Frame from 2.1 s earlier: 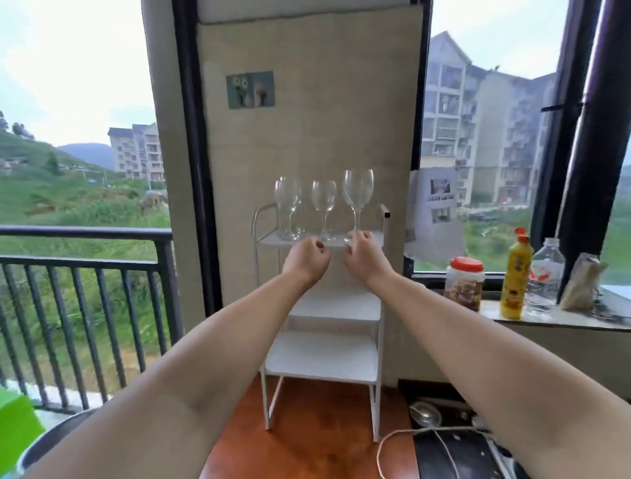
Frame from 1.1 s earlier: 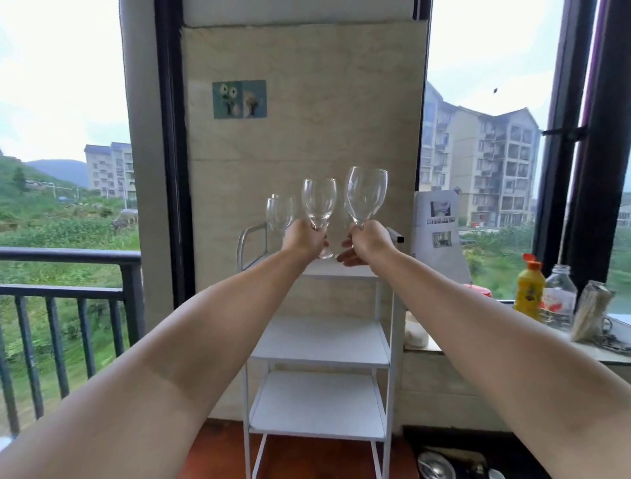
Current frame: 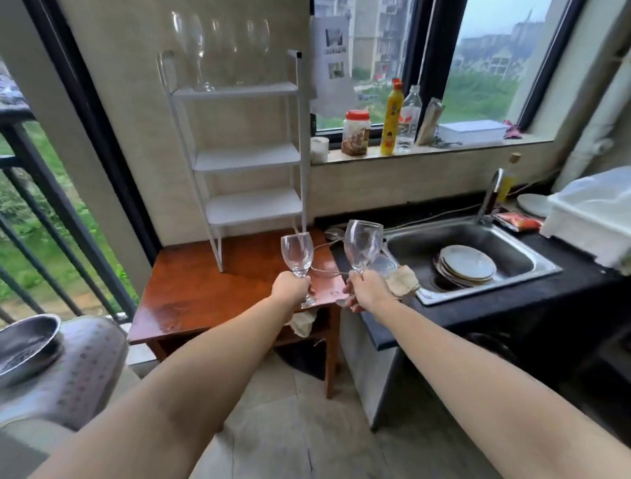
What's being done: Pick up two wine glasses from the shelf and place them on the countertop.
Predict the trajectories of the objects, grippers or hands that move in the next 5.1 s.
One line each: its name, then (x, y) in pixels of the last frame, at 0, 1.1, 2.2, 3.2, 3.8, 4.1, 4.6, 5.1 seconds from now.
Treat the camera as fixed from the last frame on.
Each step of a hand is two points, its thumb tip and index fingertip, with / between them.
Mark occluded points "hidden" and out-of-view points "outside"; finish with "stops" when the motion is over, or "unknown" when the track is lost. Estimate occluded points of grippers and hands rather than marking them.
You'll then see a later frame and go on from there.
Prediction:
small wine glass: (298, 260) outside outside outside outside outside outside hidden
large wine glass: (362, 252) outside hidden outside outside outside outside hidden
left hand: (305, 282)/(313, 294) outside outside outside outside outside outside outside
right hand: (353, 273)/(348, 288) outside unknown

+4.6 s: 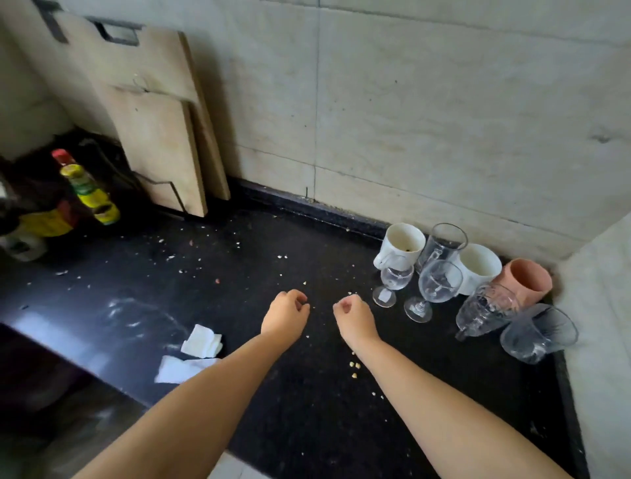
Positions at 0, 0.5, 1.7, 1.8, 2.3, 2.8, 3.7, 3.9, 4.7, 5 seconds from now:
left hand: (306, 302)/(304, 298) outside unknown
right hand: (336, 303)/(338, 305) outside unknown

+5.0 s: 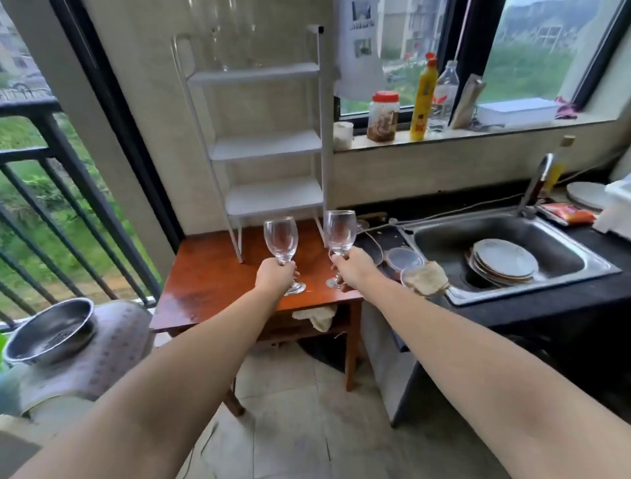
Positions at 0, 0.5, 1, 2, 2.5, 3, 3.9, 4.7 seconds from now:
small wine glass: (282, 247) (457, 384) outside outside hidden hidden hidden hidden
small wine glass: (340, 239) (555, 415) outside hidden hidden hidden hidden hidden
left hand: (291, 264)/(298, 275) (447, 407)/(461, 421) outside outside unknown
right hand: (335, 257)/(333, 266) (532, 431)/(537, 437) outside unknown

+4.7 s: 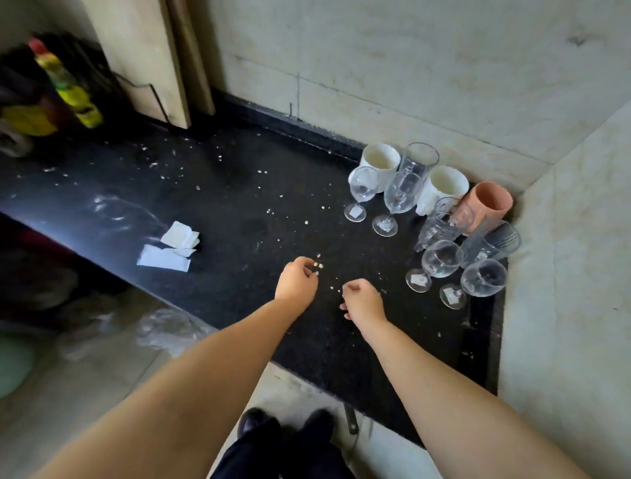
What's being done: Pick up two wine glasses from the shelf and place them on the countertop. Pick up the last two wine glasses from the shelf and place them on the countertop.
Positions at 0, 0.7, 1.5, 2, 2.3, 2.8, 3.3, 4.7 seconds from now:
left hand: (311, 274)/(311, 263) outside outside unknown
right hand: (347, 286)/(342, 288) outside outside unknown

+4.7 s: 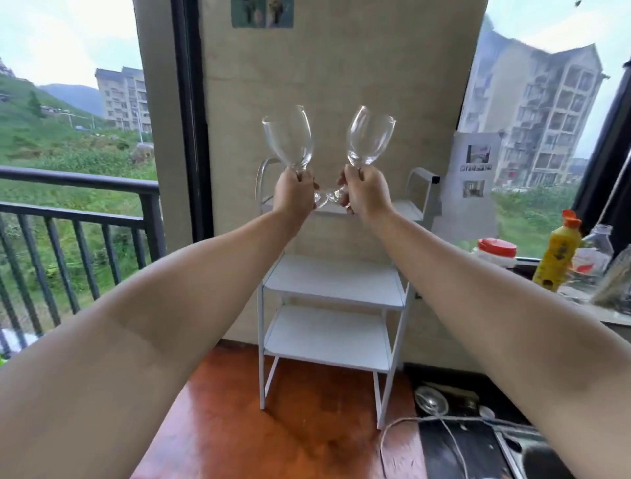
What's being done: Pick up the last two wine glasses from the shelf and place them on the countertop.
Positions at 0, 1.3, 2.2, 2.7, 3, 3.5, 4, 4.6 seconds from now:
large wine glass: (291, 146) outside hidden hidden hidden hidden hidden hidden
small wine glass: (367, 144) outside hidden hidden hidden hidden hidden hidden
left hand: (302, 174)/(315, 184) outside unknown
right hand: (351, 166)/(342, 181) outside unknown

